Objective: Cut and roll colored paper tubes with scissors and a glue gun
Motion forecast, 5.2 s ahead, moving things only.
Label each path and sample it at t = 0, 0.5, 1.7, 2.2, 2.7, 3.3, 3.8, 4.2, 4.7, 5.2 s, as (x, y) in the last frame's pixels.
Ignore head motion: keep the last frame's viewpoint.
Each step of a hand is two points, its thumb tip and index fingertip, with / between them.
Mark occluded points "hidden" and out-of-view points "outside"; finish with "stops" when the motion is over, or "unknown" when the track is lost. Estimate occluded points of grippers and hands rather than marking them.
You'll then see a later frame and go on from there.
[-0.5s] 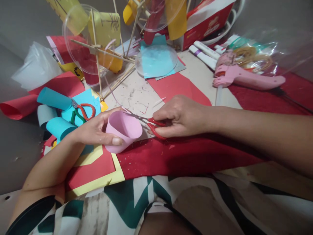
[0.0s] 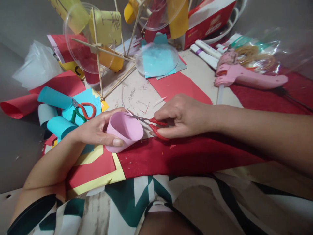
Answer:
pink paper tube: (124, 131) (124, 131) (103, 105) (102, 99) (98, 85) (113, 84) (140, 32) (101, 89) (104, 92) (107, 92)
small red-handled scissors: (151, 123) (151, 122) (146, 108) (136, 115) stops
left hand: (123, 146)/(131, 127) (124, 148)/(134, 125) (92, 84)/(106, 85) (91, 86)/(100, 88) (92, 90)/(104, 96) (121, 108)/(117, 98) (104, 97)/(100, 89) (93, 91)/(106, 98) (104, 96)/(108, 96) (109, 101)/(110, 94)
right hand: (156, 128)/(173, 127) (155, 128)/(175, 125) (154, 114)/(157, 116) (138, 109)/(135, 106) (103, 93)/(114, 92) (104, 77)/(127, 72) (153, 4)/(172, 15) (104, 83)/(126, 84) (100, 87)/(127, 94) (100, 100)/(116, 100)

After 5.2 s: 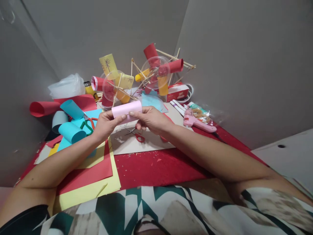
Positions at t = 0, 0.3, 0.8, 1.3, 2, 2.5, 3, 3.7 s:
pink paper tube: (127, 111) (127, 112) (127, 112) (128, 113) (126, 111) (136, 104) (128, 113) (75, 107)
left hand: (128, 116)/(126, 113) (129, 117)/(127, 114) (129, 116)/(127, 114) (130, 118)/(127, 115) (128, 116)/(125, 114) (118, 109)/(110, 101) (125, 119)/(120, 97) (74, 103)/(71, 107)
right hand: (124, 114)/(130, 117) (126, 110)/(131, 116) (127, 109)/(132, 118) (125, 115)/(130, 120) (131, 107)/(133, 117) (140, 96)/(145, 106) (129, 119)/(130, 120) (134, 125)/(127, 127)

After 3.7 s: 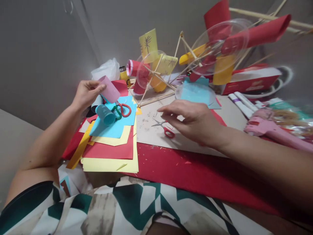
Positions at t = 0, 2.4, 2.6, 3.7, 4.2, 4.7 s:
pink paper tube: (109, 89) (106, 100) stops
large light blue paper sheet: (113, 122) (113, 122) (113, 122) (117, 122) (116, 126) (115, 132)
left hand: (108, 85)/(105, 90) (174, 159)/(171, 159) (170, 158)/(171, 161) (115, 124)/(117, 111) (117, 120)/(124, 118) (119, 119)/(126, 117)
right hand: (165, 115)/(156, 115) (150, 155)/(140, 146) (152, 135)/(144, 133) (121, 134)/(123, 137) (127, 135)/(128, 135) (130, 140)/(130, 141)

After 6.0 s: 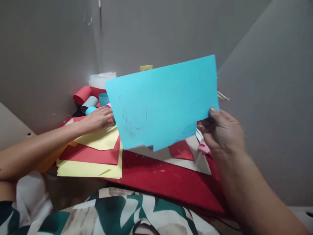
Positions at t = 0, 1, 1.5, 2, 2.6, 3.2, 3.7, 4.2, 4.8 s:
large light blue paper sheet: (164, 104) (163, 107) (162, 104) (165, 136) (156, 135) (159, 136) (158, 131) (155, 128) (151, 130)
right hand: (204, 105)/(209, 112) (199, 110)/(203, 115) (184, 120)/(188, 118) (199, 111)/(196, 112) (184, 122)/(182, 126) (178, 133)/(178, 130) (173, 132)/(174, 128) (177, 132)/(178, 129) (174, 131)/(175, 128)

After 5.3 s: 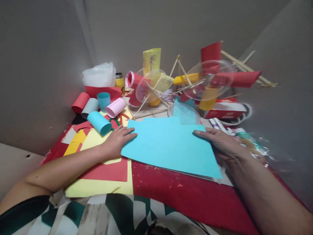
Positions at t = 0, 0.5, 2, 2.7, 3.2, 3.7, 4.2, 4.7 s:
large light blue paper sheet: (167, 145) (175, 146) (172, 153) (172, 153) (165, 145) (165, 145) (170, 149) (176, 153)
long light blue paper tube: (99, 123) (99, 123) (152, 133) (180, 136) (217, 120) (216, 120) (203, 125) (186, 129)
left hand: (131, 151)/(137, 135) (126, 156)/(135, 137) (137, 129)/(140, 127) (163, 137)/(166, 135) (131, 122)/(128, 123) (133, 128)/(128, 125) (146, 130)/(141, 132) (183, 138)/(166, 139)

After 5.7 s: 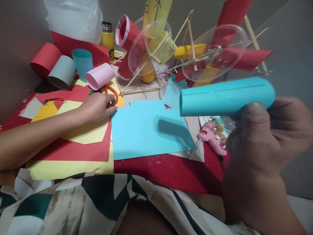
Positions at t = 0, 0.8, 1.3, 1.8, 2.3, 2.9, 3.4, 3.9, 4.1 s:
large light blue paper sheet: (149, 129) (151, 131) (151, 133) (150, 123) (148, 131) (155, 140) (161, 135) (159, 140) (158, 139)
long light blue paper tube: (226, 97) (221, 98) (223, 100) (247, 99) (234, 101) (218, 97) (228, 96) (220, 95) (201, 97)
left hand: (116, 108)/(114, 108) (125, 122)/(114, 124) (145, 111)/(142, 103) (140, 102)/(144, 96) (130, 125)/(130, 118) (133, 114)/(133, 115) (145, 111)/(142, 109) (130, 120)/(129, 121) (125, 112)/(125, 113)
right hand: (248, 106)/(237, 108) (231, 106)/(227, 110) (238, 106)/(233, 111) (268, 107)/(259, 112) (253, 113)/(244, 115) (236, 106)/(226, 107) (251, 105)/(237, 107) (243, 103)/(231, 103) (218, 104)/(213, 109)

